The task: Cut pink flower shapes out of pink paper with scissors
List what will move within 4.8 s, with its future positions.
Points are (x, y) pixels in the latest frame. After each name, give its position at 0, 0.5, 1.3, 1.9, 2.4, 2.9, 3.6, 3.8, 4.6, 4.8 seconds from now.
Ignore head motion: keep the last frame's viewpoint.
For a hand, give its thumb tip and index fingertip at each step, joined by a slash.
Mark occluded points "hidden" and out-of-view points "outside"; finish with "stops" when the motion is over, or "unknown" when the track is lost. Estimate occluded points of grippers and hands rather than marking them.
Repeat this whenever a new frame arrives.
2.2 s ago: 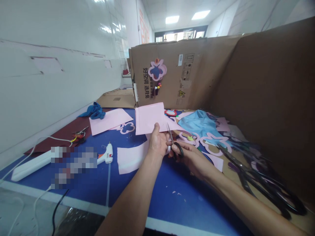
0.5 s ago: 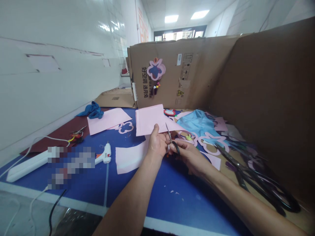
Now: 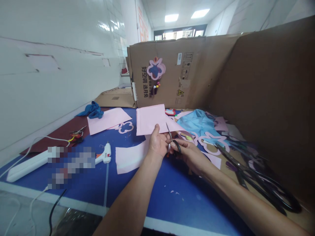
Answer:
small black-handled scissors: (172, 141) (172, 141) (184, 148) (186, 137) (185, 143) (190, 135) (204, 128) (213, 132) (206, 130) (205, 131)
stack of pink paper sheets: (151, 120) (151, 120) (148, 124) (146, 122) (146, 123) (153, 117) (152, 117) (156, 118) (183, 128) (183, 128)
pink paper offcut: (173, 125) (174, 125) (170, 132) (170, 132) (170, 132) (177, 125) (197, 117) (214, 121) (217, 125) (217, 125)
left hand: (157, 125)/(171, 128) (158, 125)/(171, 128) (154, 126)/(160, 123) (152, 125)/(155, 121) (154, 126)/(155, 123) (157, 122)/(158, 116) (156, 123)/(158, 118) (160, 124)/(161, 118) (178, 134)/(179, 129) (177, 132)/(177, 128)
right hand: (170, 144)/(170, 149) (170, 144)/(171, 151) (183, 154)/(176, 149) (186, 138)/(180, 137) (186, 141)/(180, 142) (189, 132)/(184, 135) (204, 125)/(201, 127) (213, 125)/(210, 129) (206, 131)/(197, 130) (205, 132)/(196, 130)

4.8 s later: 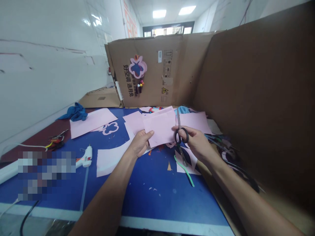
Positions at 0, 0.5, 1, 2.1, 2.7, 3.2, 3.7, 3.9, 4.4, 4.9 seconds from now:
small black-handled scissors: (180, 129) (182, 127) (182, 128) (182, 128) (187, 126) (191, 123) (189, 125) (189, 125) (191, 123) (188, 131)
stack of pink paper sheets: (160, 127) (161, 128) (158, 128) (166, 137) (169, 138) (169, 136) (156, 123) (158, 123) (159, 125) (163, 129)
left hand: (156, 132)/(157, 128) (155, 130)/(156, 130) (154, 130)/(157, 130) (157, 130)/(154, 139) (162, 133)/(159, 141) (166, 139)/(165, 141) (154, 129)/(154, 125) (155, 130)/(156, 126) (156, 131)/(157, 128) (158, 135)/(160, 134)
right hand: (178, 131)/(173, 129) (180, 129)/(175, 128) (180, 130)/(175, 128) (181, 130)/(175, 127) (186, 126)/(180, 125) (191, 123)/(184, 121) (184, 127)/(183, 122) (183, 128)/(183, 122) (190, 124)/(185, 122) (185, 135)/(178, 127)

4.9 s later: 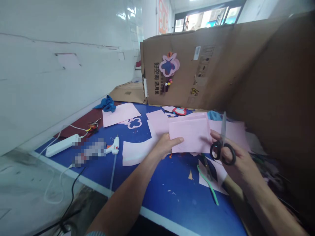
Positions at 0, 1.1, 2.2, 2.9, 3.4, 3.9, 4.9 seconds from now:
small black-handled scissors: (222, 144) (212, 143) (216, 139) (203, 145) (195, 149) (198, 146) (198, 146)
stack of pink paper sheets: (190, 134) (188, 135) (175, 122) (170, 119) (171, 117) (176, 119) (178, 120)
left hand: (184, 139)/(184, 138) (185, 139)/(185, 141) (175, 129)/(175, 129) (171, 126)/(170, 123) (173, 126)/(170, 123) (179, 128)/(177, 126) (180, 129)/(180, 128)
right hand: (218, 147)/(208, 135) (209, 146)/(202, 136) (207, 142)/(207, 133) (196, 149)/(195, 143) (190, 153)/(187, 145) (193, 150)/(190, 143) (195, 148)/(191, 143)

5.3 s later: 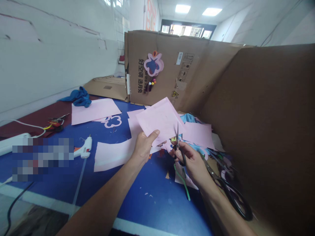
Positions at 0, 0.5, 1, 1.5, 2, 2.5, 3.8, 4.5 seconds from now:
small black-handled scissors: (178, 147) (178, 147) (178, 147) (178, 146) (178, 146) (178, 145) (187, 142) (200, 142)
stack of pink paper sheets: (160, 121) (160, 121) (160, 121) (160, 121) (160, 121) (160, 120) (156, 119) (168, 131)
left hand: (162, 130)/(161, 128) (162, 131)/(161, 128) (162, 130)/(161, 129) (162, 130)/(161, 129) (162, 130)/(162, 129) (162, 130)/(161, 128) (157, 128)/(153, 123) (165, 139)/(164, 133)
right hand: (174, 149)/(171, 144) (175, 150)/(172, 144) (175, 149)/(172, 144) (175, 149)/(172, 144) (175, 150)/(172, 144) (174, 150)/(172, 143) (185, 142)/(180, 138) (193, 142)/(194, 140)

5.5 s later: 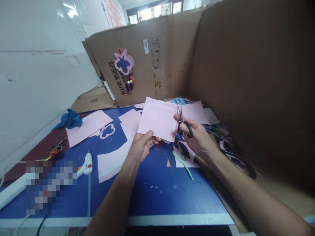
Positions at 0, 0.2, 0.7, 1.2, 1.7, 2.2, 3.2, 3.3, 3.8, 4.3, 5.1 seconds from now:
small black-handled scissors: (182, 123) (180, 124) (179, 127) (172, 130) (162, 141) (160, 141) (160, 140) stops
stack of pink paper sheets: (159, 119) (157, 121) (153, 123) (132, 115) (132, 116) (137, 119) stops
left hand: (155, 131)/(157, 131) (160, 132)/(159, 133) (159, 132)/(158, 136) (142, 122)/(139, 123) (141, 120)/(139, 121) (146, 125)/(142, 122) stops
right hand: (180, 125)/(175, 117) (178, 127)/(174, 118) (175, 129)/(171, 120) (167, 134)/(165, 122) (157, 147)/(154, 134) (155, 150)/(154, 137) (156, 151)/(155, 138) (156, 151)/(155, 137) stops

